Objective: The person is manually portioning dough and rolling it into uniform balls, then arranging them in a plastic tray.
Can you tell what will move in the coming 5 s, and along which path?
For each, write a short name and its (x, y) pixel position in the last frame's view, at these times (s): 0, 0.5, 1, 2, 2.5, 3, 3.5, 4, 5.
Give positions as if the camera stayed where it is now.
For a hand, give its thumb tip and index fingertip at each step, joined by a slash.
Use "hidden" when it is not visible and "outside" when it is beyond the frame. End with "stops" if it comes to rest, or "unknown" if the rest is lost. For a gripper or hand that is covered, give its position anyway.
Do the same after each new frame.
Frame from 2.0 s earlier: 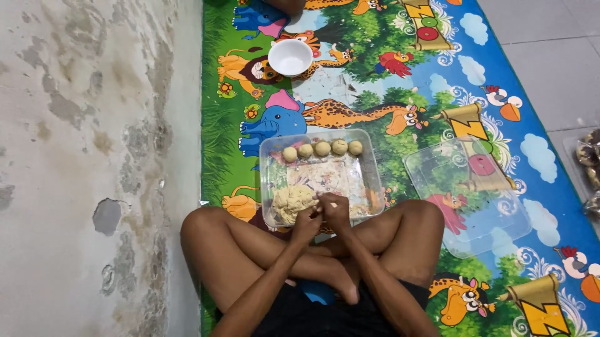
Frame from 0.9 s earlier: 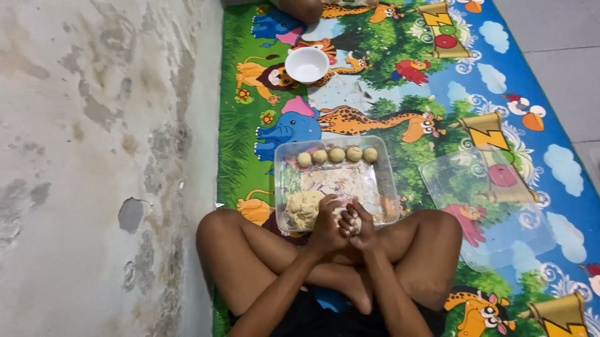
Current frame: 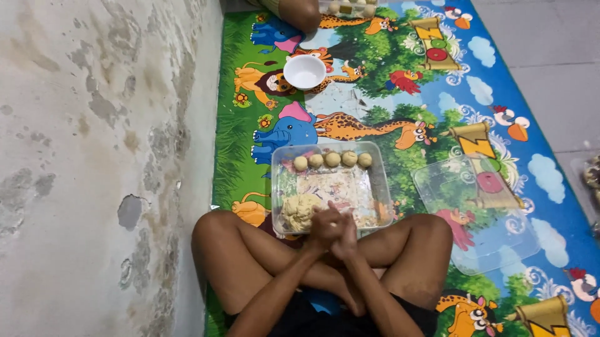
small dough ball: (338, 227) (328, 215) (320, 227) (341, 229) (306, 219) (353, 226) (350, 212) (327, 218) hidden
left hand: (347, 223)/(342, 227) (322, 211)/(330, 205) (334, 224)/(324, 226) (354, 241)/(349, 212) (300, 197)/(304, 215) (340, 217)/(334, 204) (339, 213)/(336, 193) (336, 209)/(335, 217) (360, 238)/(353, 210)
right hand: (351, 209)/(330, 201) (345, 208)/(330, 198) (332, 214)/(330, 224) (359, 198)/(339, 202) (334, 212)/(325, 198) (352, 209)/(341, 196) (355, 193)/(353, 208) (351, 201)/(327, 203) (347, 209)/(342, 209)

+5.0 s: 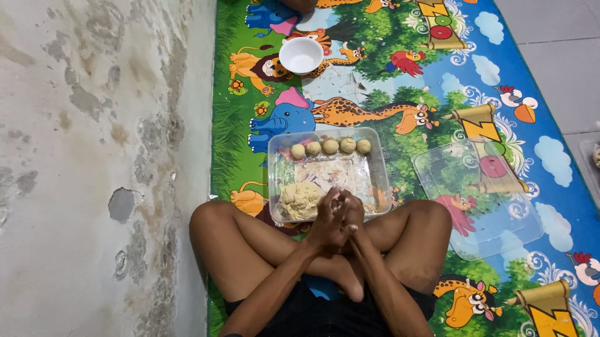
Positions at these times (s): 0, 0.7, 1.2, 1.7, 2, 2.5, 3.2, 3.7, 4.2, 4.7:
small dough ball: hidden hidden hidden (320, 206) (324, 208) (331, 210) (340, 214) (338, 211) (330, 212) (323, 213)
left hand: (355, 225)/(348, 197) (313, 187)/(320, 202) (317, 187)/(318, 168) (318, 200)/(314, 181) (351, 216)/(348, 191) (315, 193)/(313, 208) (353, 213)/(342, 183) (347, 217)/(335, 193) (327, 203)/(334, 194) (303, 190)/(332, 190)
right hand: (343, 196)/(338, 196) (319, 199)/(316, 180) (324, 181)/(318, 187) (325, 189)/(320, 197) (336, 203)/(337, 201) (358, 186)/(334, 184) (354, 198)/(330, 198) (347, 192)/(347, 208) (356, 193)/(322, 189) (346, 193)/(330, 182)

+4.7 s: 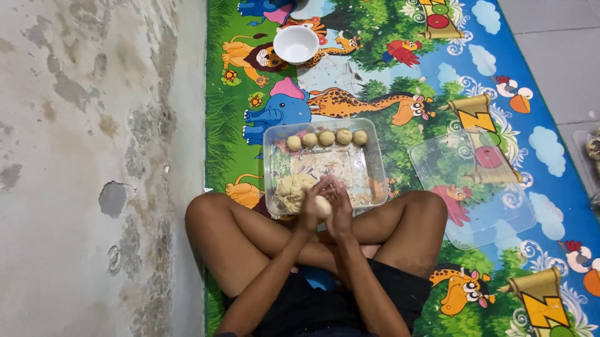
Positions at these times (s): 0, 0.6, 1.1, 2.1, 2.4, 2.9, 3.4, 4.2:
small dough ball: (322, 207) (335, 222) hidden hidden hidden (330, 266) (335, 268) (344, 270)
left hand: (302, 184)/(331, 184) (337, 215)/(310, 176) (316, 229)/(309, 204) (304, 236)/(309, 215) (301, 233)/(292, 202) (320, 271)/(310, 226) (307, 253)/(291, 211) (347, 290)/(317, 233)
right hand: (346, 186)/(329, 175) (340, 193)/(336, 173) (320, 216)/(327, 180) (324, 262)/(322, 215) (318, 276)/(326, 223) (326, 243)/(345, 201) (310, 279)/(314, 229) (351, 246)/(367, 199)

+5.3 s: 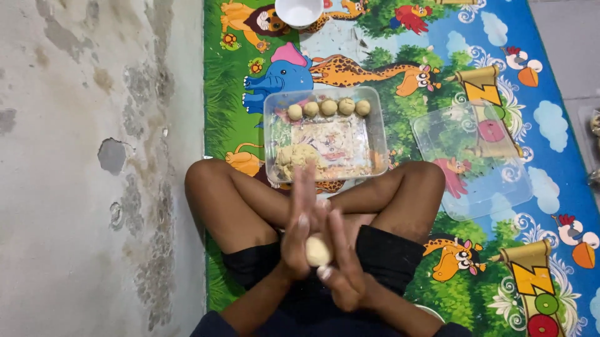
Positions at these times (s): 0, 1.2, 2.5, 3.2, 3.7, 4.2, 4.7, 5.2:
small dough ball: (318, 251) (352, 238) (336, 224) (317, 212) (312, 227) (320, 229) (312, 235) (328, 239)
left hand: (311, 232)/(302, 177) (346, 254)/(334, 197) (325, 232)/(318, 174) (276, 194)/(295, 160) (298, 191)/(302, 164) (293, 232)/(303, 181) (289, 218)/(291, 175) (307, 262)/(317, 201)
right hand: (330, 262)/(348, 204) (390, 217)/(389, 181) (353, 205)/(357, 156) (320, 211)/(336, 167) (311, 246)/(314, 188) (327, 235)/(334, 181) (316, 235)/(316, 189) (339, 218)/(346, 179)

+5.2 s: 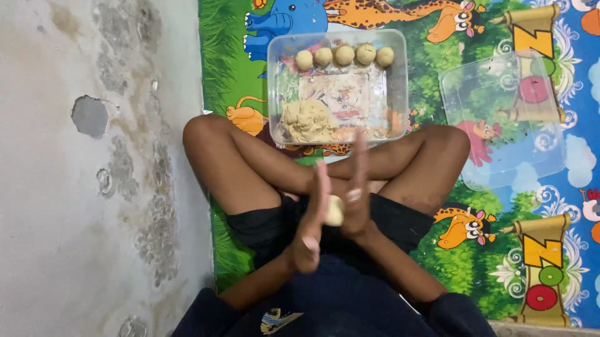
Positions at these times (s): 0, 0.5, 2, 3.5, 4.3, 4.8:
small dough ball: (333, 211) (310, 217) (268, 74) stops
large lump of dough: (307, 121) (307, 121) (307, 121) (304, 117) (307, 127) (305, 133)
left hand: (310, 236)/(324, 170) (289, 195)/(299, 162) (315, 129)/(311, 109) (315, 140)/(294, 95) (312, 153)/(304, 100) (308, 133)/(311, 123)
right hand: (346, 189)/(357, 147) (309, 220)/(317, 178) (290, 72)/(291, 59) (309, 136)/(304, 99) (302, 140)/(311, 127) (304, 139)/(317, 138)

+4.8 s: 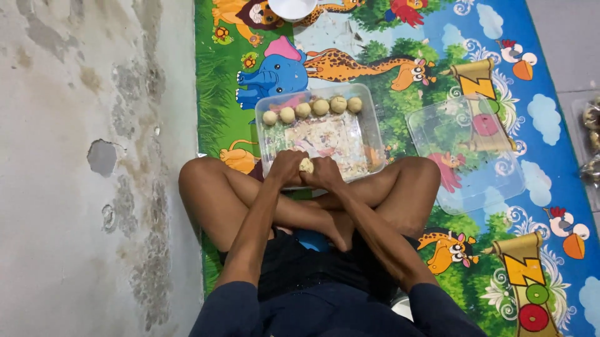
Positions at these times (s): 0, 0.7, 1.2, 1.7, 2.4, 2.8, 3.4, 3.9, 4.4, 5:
left hand: (304, 168)/(306, 159) (305, 178)/(308, 155) (317, 174)/(316, 158) (309, 167)/(307, 164) (321, 178)/(312, 151) (313, 162)/(319, 157) (303, 155)/(303, 156) (298, 153)/(302, 152) (300, 165)/(297, 164) (300, 173)/(305, 161)
right hand: (301, 173)/(313, 172) (321, 160)/(324, 164) (327, 145)/(319, 151) (318, 158)/(311, 152) (314, 152)/(322, 164) (322, 147)/(324, 156) (306, 163)/(308, 144) (307, 158)/(313, 157) (309, 163)/(311, 166) (305, 168)/(313, 160)

